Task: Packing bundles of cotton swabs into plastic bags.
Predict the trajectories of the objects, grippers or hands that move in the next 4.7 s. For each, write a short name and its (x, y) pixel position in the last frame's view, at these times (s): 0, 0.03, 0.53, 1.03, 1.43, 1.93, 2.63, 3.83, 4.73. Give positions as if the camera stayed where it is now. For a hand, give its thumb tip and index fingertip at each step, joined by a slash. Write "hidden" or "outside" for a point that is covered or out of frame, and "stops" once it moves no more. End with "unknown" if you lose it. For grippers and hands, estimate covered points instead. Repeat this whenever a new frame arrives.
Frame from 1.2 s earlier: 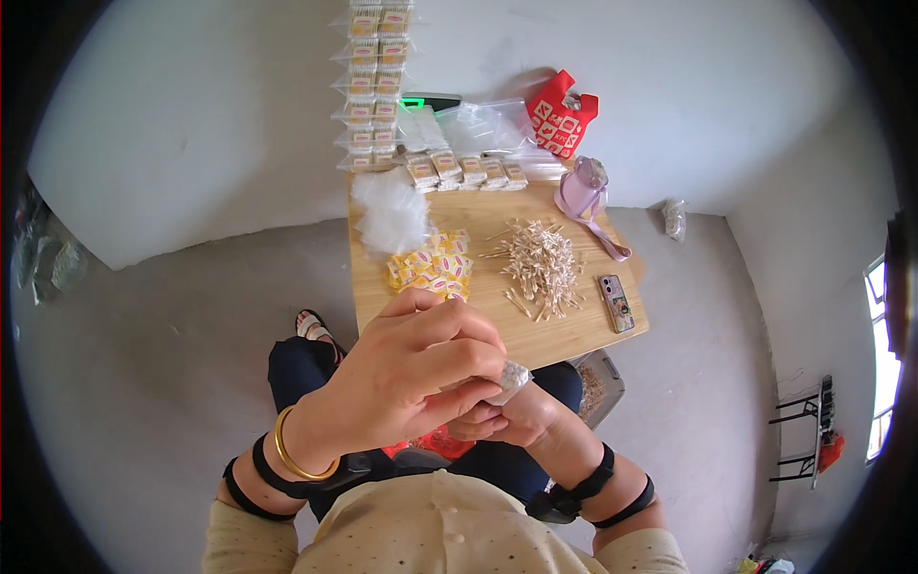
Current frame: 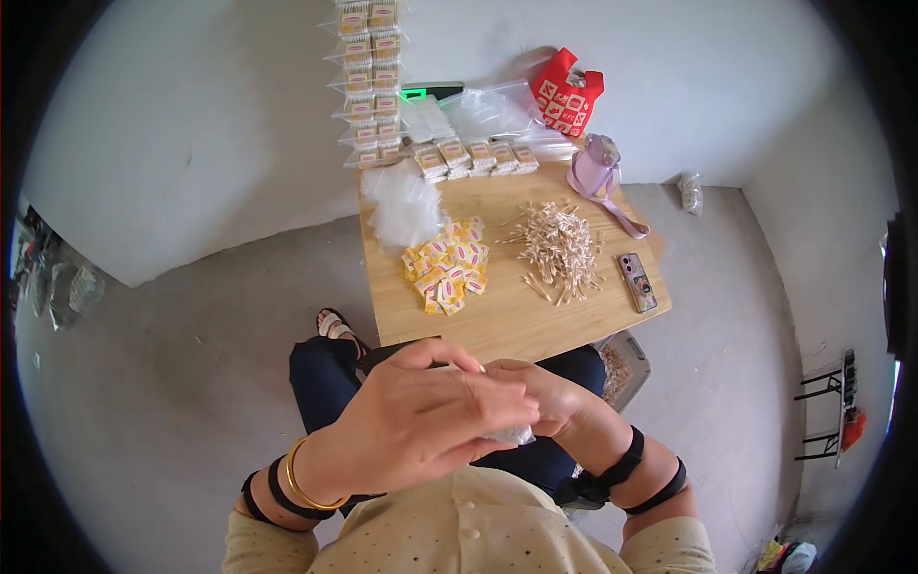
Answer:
bagged pack of cotton swabs: (506, 428) (512, 434) (500, 350) (524, 322) (521, 304) (468, 339) (521, 222) (513, 151) (513, 151)
left hand: (510, 444)/(528, 413) (510, 446)/(528, 416) (473, 417)/(481, 330) (404, 399)/(399, 365) (414, 387)/(410, 360) (479, 346)/(474, 299) (420, 339)/(398, 321) (419, 353)/(406, 320) (423, 345)/(406, 314)
right hand: (467, 375)/(444, 383) (465, 376)/(442, 384) (519, 307)/(501, 319) (521, 304)/(529, 313) (523, 295)/(530, 305) (464, 311)/(475, 316) (532, 233)/(531, 237) (465, 271)/(463, 270) (438, 261)/(442, 242)

